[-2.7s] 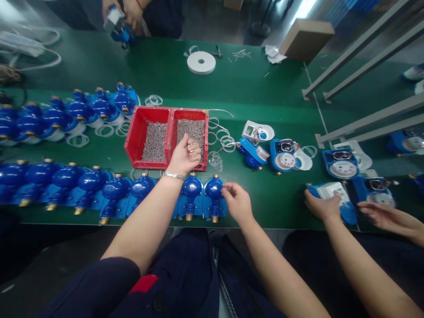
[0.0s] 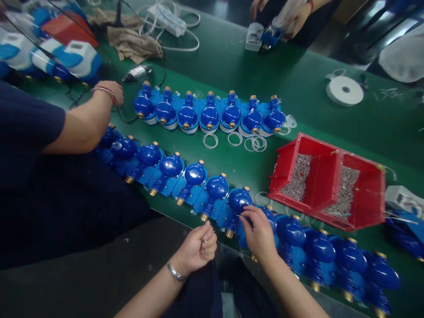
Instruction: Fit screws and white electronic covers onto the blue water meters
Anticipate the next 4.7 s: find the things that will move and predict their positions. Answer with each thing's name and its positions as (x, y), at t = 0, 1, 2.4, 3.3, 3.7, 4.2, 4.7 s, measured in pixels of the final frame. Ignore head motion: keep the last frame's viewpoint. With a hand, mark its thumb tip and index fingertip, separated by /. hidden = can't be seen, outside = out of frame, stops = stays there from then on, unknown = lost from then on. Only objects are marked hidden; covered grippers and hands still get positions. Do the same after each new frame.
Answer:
handful of small screws: (205, 246) (212, 239) (214, 250) (230, 237) (221, 242) stops
left hand: (210, 222)/(204, 240) (218, 219)/(209, 234) (221, 226)/(215, 244) (236, 219)/(231, 233) (224, 222)/(225, 239) (221, 228)/(225, 235) (222, 228)/(229, 234)
right hand: (242, 216)/(240, 217) (258, 218)/(255, 218) (225, 244)/(219, 238) (243, 238)/(238, 237) (259, 220)/(255, 218) (248, 215)/(249, 217) (246, 228)/(245, 230)

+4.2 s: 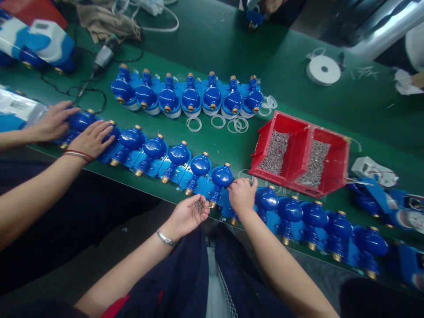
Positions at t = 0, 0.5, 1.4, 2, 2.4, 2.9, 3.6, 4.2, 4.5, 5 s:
handful of small screws: (199, 207) (202, 207) (209, 212) (211, 211) (205, 208) (210, 212) (225, 211) (222, 216) (224, 220) (247, 238)
left hand: (201, 196)/(203, 200) (202, 196)/(207, 198) (212, 200)/(217, 201) (214, 202)/(217, 200) (207, 198)/(212, 198) (213, 203)/(217, 202) (229, 202)/(235, 204) (224, 202)/(232, 208) (226, 204)/(234, 211) (246, 218)/(255, 224)
right hand: (229, 186)/(230, 189) (224, 195)/(224, 197) (223, 214)/(222, 215) (225, 212)/(224, 216) (232, 194)/(230, 197) (222, 208)/(224, 208) (255, 209)/(251, 210) (252, 206)/(249, 205) (250, 205)/(248, 205) (255, 229)/(252, 229)

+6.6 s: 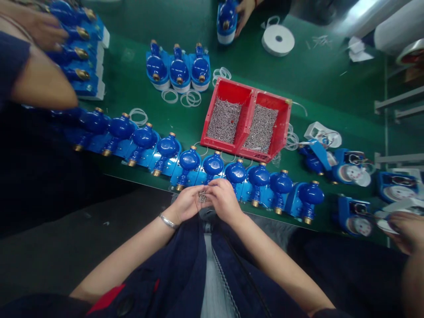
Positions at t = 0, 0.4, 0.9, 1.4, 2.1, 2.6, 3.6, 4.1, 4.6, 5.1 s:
handful of small screws: (202, 197) (200, 201) (201, 201) (209, 209) (204, 205) (206, 206) (209, 207) (222, 208) (223, 209) (228, 212)
left hand: (204, 187)/(210, 188) (207, 193)/(211, 188) (206, 190)/(210, 187) (215, 196)/(219, 195) (213, 194)/(210, 196) (214, 200)/(213, 196) (219, 200)/(216, 196) (227, 200)/(231, 197) (229, 201)/(229, 197) (234, 205)/(237, 206)
right hand: (208, 194)/(207, 195) (225, 173)/(224, 175) (215, 181)/(217, 180) (213, 203)/(213, 203) (226, 177)/(226, 178) (225, 175)/(224, 178) (220, 196)/(219, 194) (246, 183)/(243, 185) (232, 200)/(233, 199) (250, 199)/(247, 199)

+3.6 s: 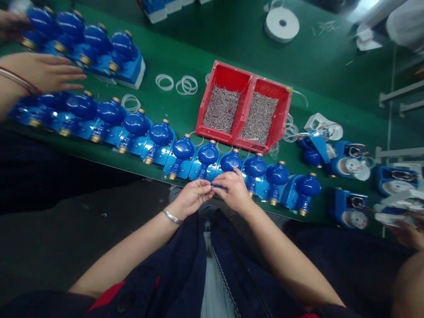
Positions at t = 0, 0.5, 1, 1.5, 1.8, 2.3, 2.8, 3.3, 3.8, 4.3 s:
handful of small screws: (201, 195) (214, 197) (215, 198) (221, 201) (214, 200) (224, 199) (234, 199) (235, 199) (245, 198) (249, 199)
left hand: (212, 188)/(209, 185) (220, 189)/(224, 186) (222, 189)/(222, 186) (227, 194)/(230, 195) (221, 194)/(223, 190) (232, 193)/(230, 192) (242, 191)/(242, 190) (244, 193)/(241, 189) (254, 190)/(254, 187) (254, 190)/(256, 190)
right hand: (213, 185)/(212, 183) (241, 173)/(238, 176) (226, 189)/(227, 188) (244, 188)/(241, 189) (247, 172)/(244, 174) (244, 172)/(242, 173) (244, 171)/(242, 172) (245, 180)/(243, 176) (268, 179)/(264, 180) (263, 179)/(263, 179)

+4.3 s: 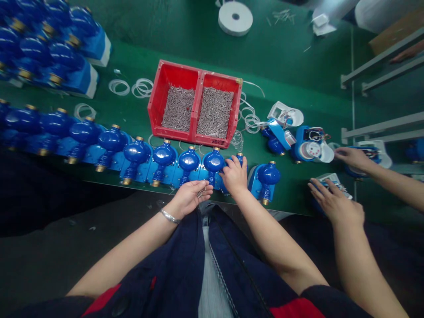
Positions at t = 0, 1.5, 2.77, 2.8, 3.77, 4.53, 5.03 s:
handful of small screws: (201, 193) (219, 196) (227, 202) (226, 202) (223, 199) (235, 200) (221, 173)
left hand: (206, 183)/(208, 183) (222, 185)/(228, 189) (240, 194)/(231, 196) (239, 193)/(229, 196) (234, 198)/(232, 194) (244, 191)/(245, 194) (228, 162)/(229, 162)
right hand: (221, 172)/(222, 172) (238, 181)/(237, 183) (250, 192)/(245, 190) (255, 188)/(250, 186) (261, 179)/(256, 179) (317, 191)/(314, 196) (288, 192)/(283, 192)

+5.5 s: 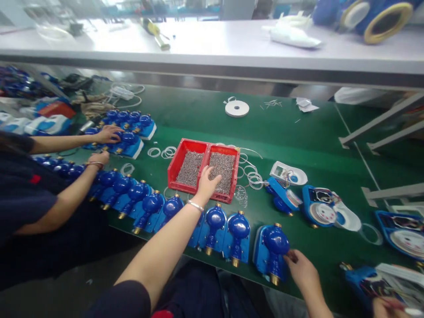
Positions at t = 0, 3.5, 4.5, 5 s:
red two-compartment screw bin: (204, 170) (204, 170) (194, 148) (183, 135)
white plastic ring: (154, 152) (155, 144) (161, 159) (165, 167)
left hand: (220, 175)/(215, 167) (160, 149)/(162, 144) unknown
right hand: (289, 255)/(289, 257) (229, 167)/(230, 164) (198, 157)/(200, 156) (184, 145)/(187, 145)

